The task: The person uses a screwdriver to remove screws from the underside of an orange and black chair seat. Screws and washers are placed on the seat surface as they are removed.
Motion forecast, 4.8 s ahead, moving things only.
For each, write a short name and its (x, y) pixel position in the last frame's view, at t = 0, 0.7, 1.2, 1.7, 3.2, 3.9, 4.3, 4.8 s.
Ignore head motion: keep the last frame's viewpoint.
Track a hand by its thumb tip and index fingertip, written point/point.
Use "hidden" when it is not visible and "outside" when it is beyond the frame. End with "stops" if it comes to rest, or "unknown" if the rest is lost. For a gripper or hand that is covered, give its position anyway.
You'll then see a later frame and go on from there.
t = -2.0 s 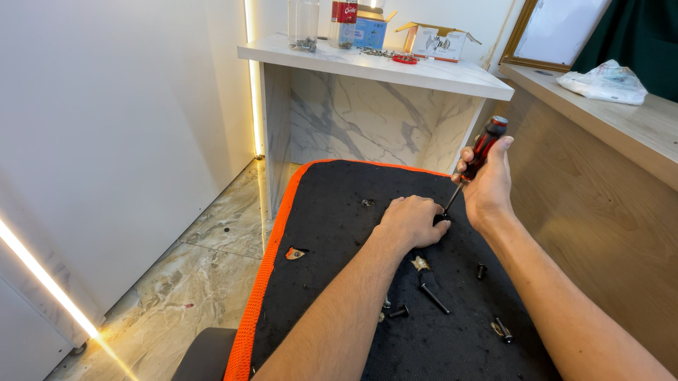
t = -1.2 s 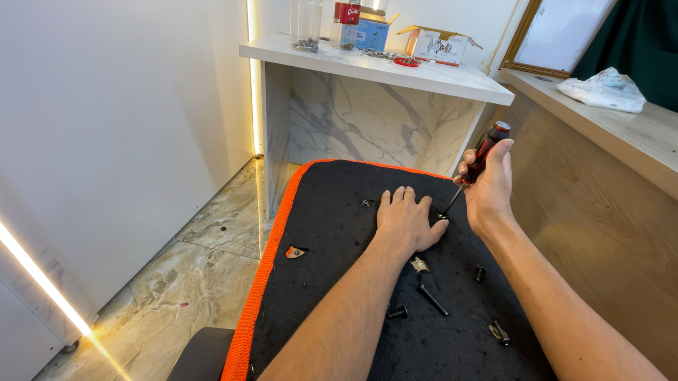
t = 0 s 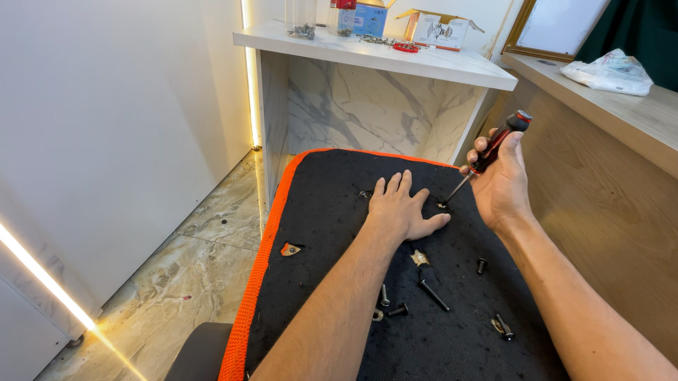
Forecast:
right hand: (524, 129)/(493, 133) (526, 132)/(487, 134) (520, 125)/(481, 133) (533, 125)/(484, 137) (541, 134)/(493, 142) (533, 130)/(496, 134) (516, 129)/(497, 132) (548, 132)/(495, 137)

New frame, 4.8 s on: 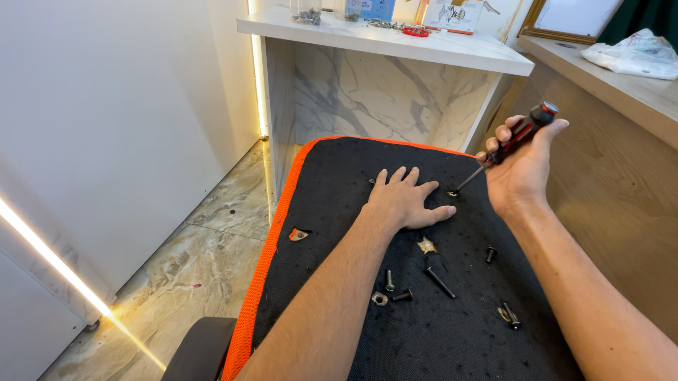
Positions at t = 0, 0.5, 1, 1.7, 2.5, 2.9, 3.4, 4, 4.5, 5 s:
right hand: (572, 117)/(513, 124) (572, 121)/(510, 129) (553, 115)/(503, 128) (559, 112)/(506, 128) (568, 114)/(503, 128) (571, 114)/(507, 127) (568, 116)/(514, 131) (581, 117)/(516, 127) (579, 117)/(525, 131) (580, 110)/(519, 124)

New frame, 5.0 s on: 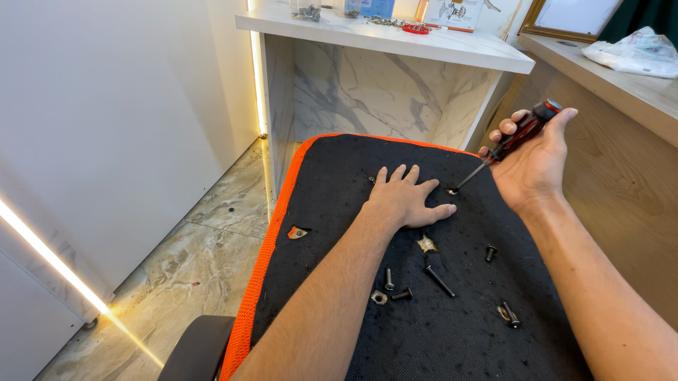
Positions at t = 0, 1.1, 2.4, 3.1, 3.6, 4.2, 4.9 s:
right hand: (583, 108)/(520, 121) (577, 105)/(513, 120) (555, 112)/(522, 102) (578, 108)/(517, 123) (583, 108)/(518, 123) (583, 114)/(516, 131) (586, 114)/(513, 132)

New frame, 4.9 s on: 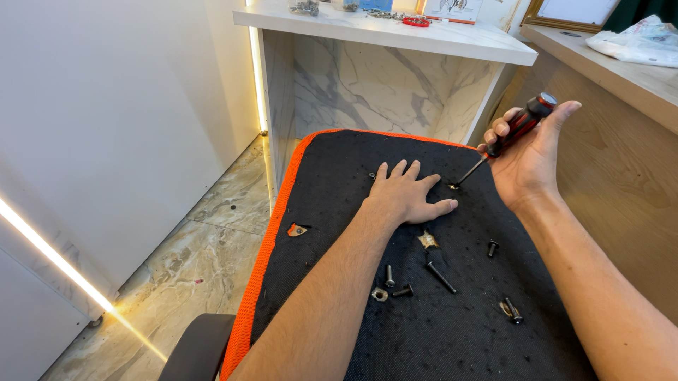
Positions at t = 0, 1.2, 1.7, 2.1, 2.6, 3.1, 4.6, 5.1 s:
left hand: (454, 205)/(435, 179) (455, 205)/(445, 157) (456, 204)/(438, 179) stops
right hand: (589, 105)/(514, 125) (595, 101)/(521, 115) (579, 99)/(517, 114) (582, 104)/(523, 123) (589, 97)/(517, 119) (577, 99)/(512, 117) stops

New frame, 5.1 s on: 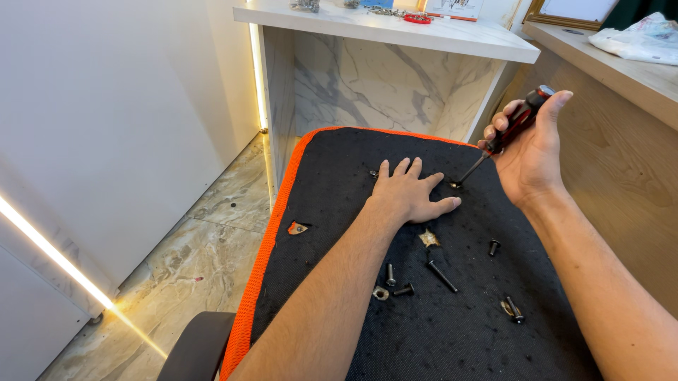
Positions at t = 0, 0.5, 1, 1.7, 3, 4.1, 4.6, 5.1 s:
right hand: (575, 95)/(512, 115) (596, 95)/(522, 113) (578, 93)/(521, 115) (584, 99)/(530, 115) (590, 93)/(521, 111) (597, 107)/(529, 123) (580, 99)/(530, 114) (589, 93)/(520, 111)

